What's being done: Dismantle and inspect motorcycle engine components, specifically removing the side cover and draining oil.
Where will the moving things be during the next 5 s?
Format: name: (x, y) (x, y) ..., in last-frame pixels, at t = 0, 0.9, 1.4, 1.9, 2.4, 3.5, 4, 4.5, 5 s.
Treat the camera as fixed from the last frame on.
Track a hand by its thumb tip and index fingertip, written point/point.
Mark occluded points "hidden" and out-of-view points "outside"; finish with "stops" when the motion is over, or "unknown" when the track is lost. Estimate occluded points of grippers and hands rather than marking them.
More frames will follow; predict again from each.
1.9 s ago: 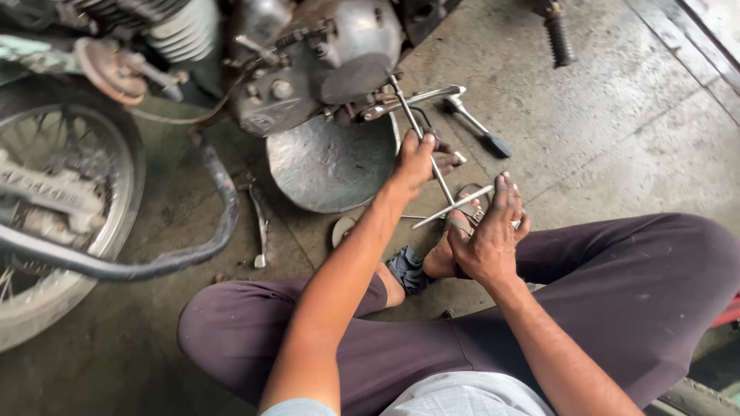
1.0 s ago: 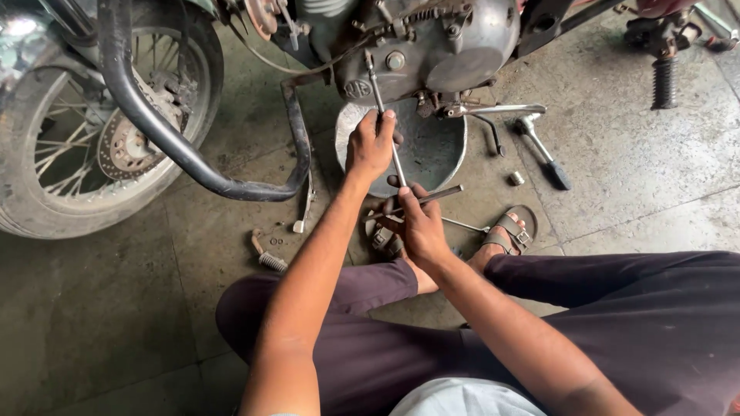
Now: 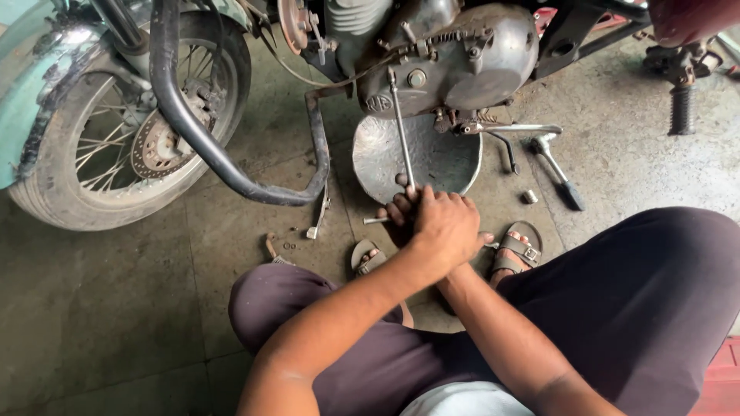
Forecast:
steel T-handle socket wrench: (405, 148) (396, 144) (394, 136) (392, 152) (392, 150) (409, 158) (376, 164) (378, 165) (380, 158)
left hand: (495, 237)/(461, 204) (363, 197)/(386, 209) (415, 204)/(418, 220) (399, 129)/(408, 143) (396, 129)/(393, 110) (412, 143)/(410, 137) (380, 134)/(379, 133) (383, 128)/(378, 132) (397, 191)/(386, 184)
right hand: (400, 209)/(393, 199) (379, 198)/(385, 183) (390, 181)/(396, 185) (396, 185)/(389, 187) (389, 183)/(371, 180) (396, 189)/(403, 200) (377, 244)/(391, 216) (370, 212)/(367, 201) (379, 224)/(378, 200)

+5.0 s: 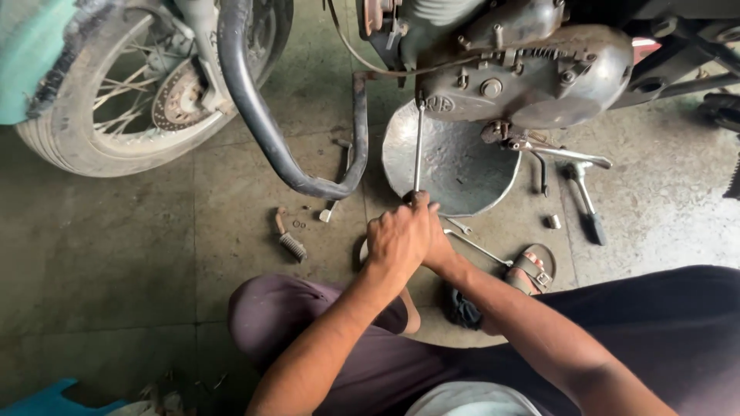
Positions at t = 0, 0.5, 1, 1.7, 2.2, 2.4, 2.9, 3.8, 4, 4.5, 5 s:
steel T-handle socket wrench: (417, 169) (402, 157) (401, 159) (400, 159) (396, 153) (396, 153) (401, 156) (390, 161) (389, 159) (401, 168) (392, 164)
left hand: (435, 212)/(421, 200) (371, 182)/(361, 183) (437, 221)/(421, 222) (381, 222)/(404, 231) (396, 218)/(394, 219) (392, 218)/(382, 221) (386, 221)/(400, 229) (373, 218)/(396, 222) (381, 225)/(368, 221) (396, 237)/(389, 237) (387, 228)/(392, 226)
right hand: (395, 234)/(401, 209) (392, 219)/(392, 203) (383, 195)/(396, 201) (388, 185)/(387, 189) (387, 176)/(383, 176) (390, 174)/(383, 174) (393, 181)/(384, 181) (385, 183)/(377, 187) (385, 182)/(375, 182) (396, 194)/(387, 192) (382, 190)/(383, 195)

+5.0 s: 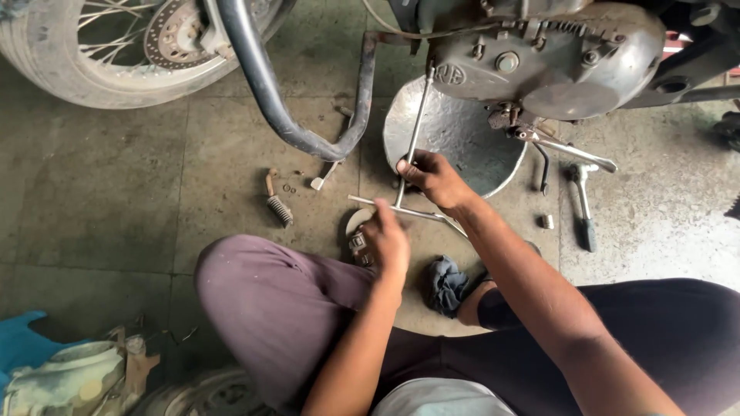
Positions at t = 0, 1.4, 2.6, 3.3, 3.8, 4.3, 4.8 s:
steel T-handle socket wrench: (414, 139) (416, 139) (424, 146) (431, 159) (452, 148) (433, 168) (428, 142)
left hand: (397, 206)/(403, 205) (419, 215)/(415, 218) (432, 128)/(427, 101) (447, 126)/(440, 113) (463, 106)/(450, 94) (463, 121)/(445, 96) (475, 227)/(455, 227)
right hand: (398, 165)/(399, 170) (395, 164)/(408, 178) (411, 172)/(404, 172) (422, 233)/(414, 193) (433, 211)/(446, 177) (431, 185)/(423, 186) (383, 190)/(398, 180)

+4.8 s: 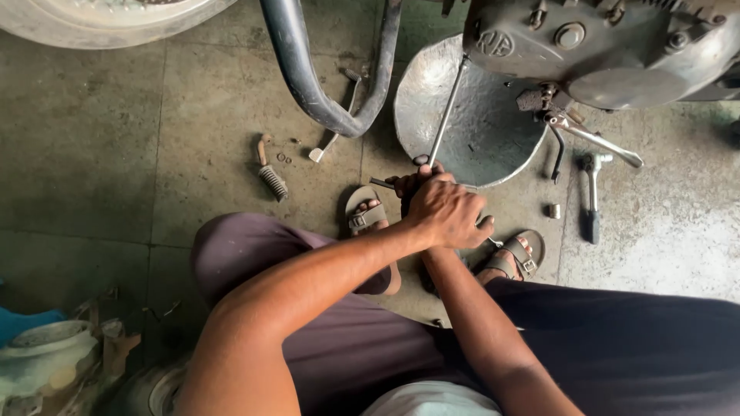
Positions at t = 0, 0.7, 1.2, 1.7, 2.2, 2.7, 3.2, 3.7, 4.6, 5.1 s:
steel T-handle socket wrench: (444, 125) (444, 117) (441, 119) (434, 128) (431, 133) (430, 133) (429, 130) (432, 132) (436, 136) (464, 158)
left hand: (486, 223)/(462, 219) (456, 198)/(440, 198) (417, 120)/(404, 116) (458, 109)/(435, 95) (445, 105)/(443, 78) (443, 109)/(439, 75) (447, 107)/(443, 78) (445, 109)/(444, 74) (455, 91)/(456, 61) (475, 100)/(472, 74)
right hand: (391, 174)/(407, 164) (418, 154)/(422, 153) (417, 143)/(419, 150) (425, 153)/(414, 140) (419, 147)/(406, 146) (424, 148)/(407, 143) (417, 146)/(409, 146) (421, 155)/(409, 142) (419, 164)/(414, 167) (446, 226)/(467, 188)

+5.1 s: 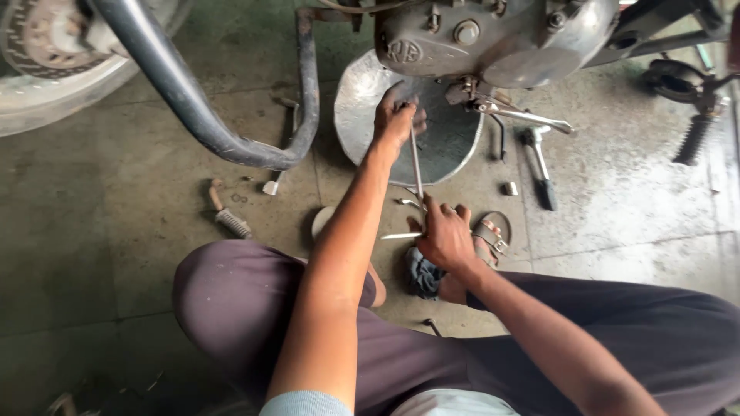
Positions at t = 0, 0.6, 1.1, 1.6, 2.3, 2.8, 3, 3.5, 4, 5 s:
steel T-handle socket wrench: (416, 164) (420, 146) (415, 148) (432, 146) (427, 148) (438, 151) (442, 142) (452, 136) (437, 140) (443, 127)
left hand: (414, 107)/(405, 83) (415, 93)/(416, 78) (422, 94)/(423, 81) (418, 76)/(423, 75) (406, 76)/(408, 79) (420, 76)/(419, 78) (426, 77)/(427, 77) (431, 91)/(423, 80) (428, 86)/(428, 79) (418, 180)/(423, 183)
right hand: (416, 233)/(426, 192) (425, 189)/(411, 179) (418, 186)/(403, 180) (441, 197)/(431, 198) (440, 193)/(423, 187) (451, 200)/(437, 194) (452, 190)/(440, 187) (464, 170)/(447, 168) (445, 177)/(428, 171) (421, 188)/(442, 167)

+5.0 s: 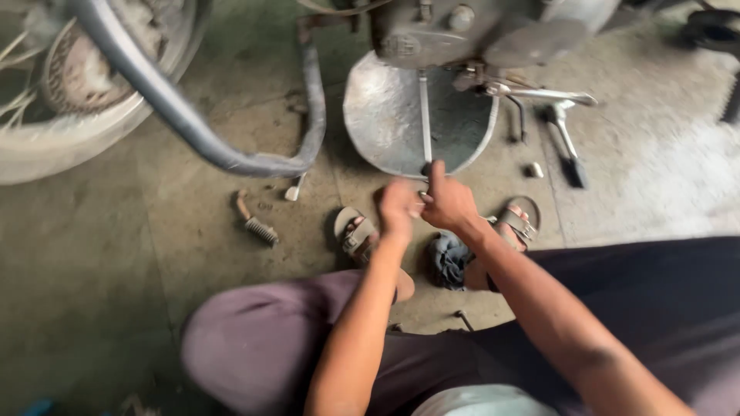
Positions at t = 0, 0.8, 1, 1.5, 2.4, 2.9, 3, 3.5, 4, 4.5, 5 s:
steel T-handle socket wrench: (425, 129) (412, 148) (412, 144) (410, 141) (407, 160) (402, 163) (406, 163) (403, 165) (398, 164) (397, 160) (432, 207)
left hand: (406, 183)/(412, 186) (411, 187)/(431, 201) (398, 191)/(399, 194) (438, 204)/(441, 210) (415, 146)/(401, 141) (412, 142)/(405, 136) (413, 146)/(401, 134) (410, 145)/(396, 125) (405, 142)/(396, 115) (402, 141)/(397, 109) (403, 99)/(406, 90)
right hand: (413, 190)/(431, 167) (405, 173)/(400, 167) (407, 166)/(397, 160) (402, 175)/(411, 171) (393, 190)/(398, 195) (395, 193)/(396, 196) (391, 195)/(403, 200) (389, 196)/(401, 201) (389, 193)/(396, 194) (390, 198)/(386, 192) (438, 262)/(440, 205)

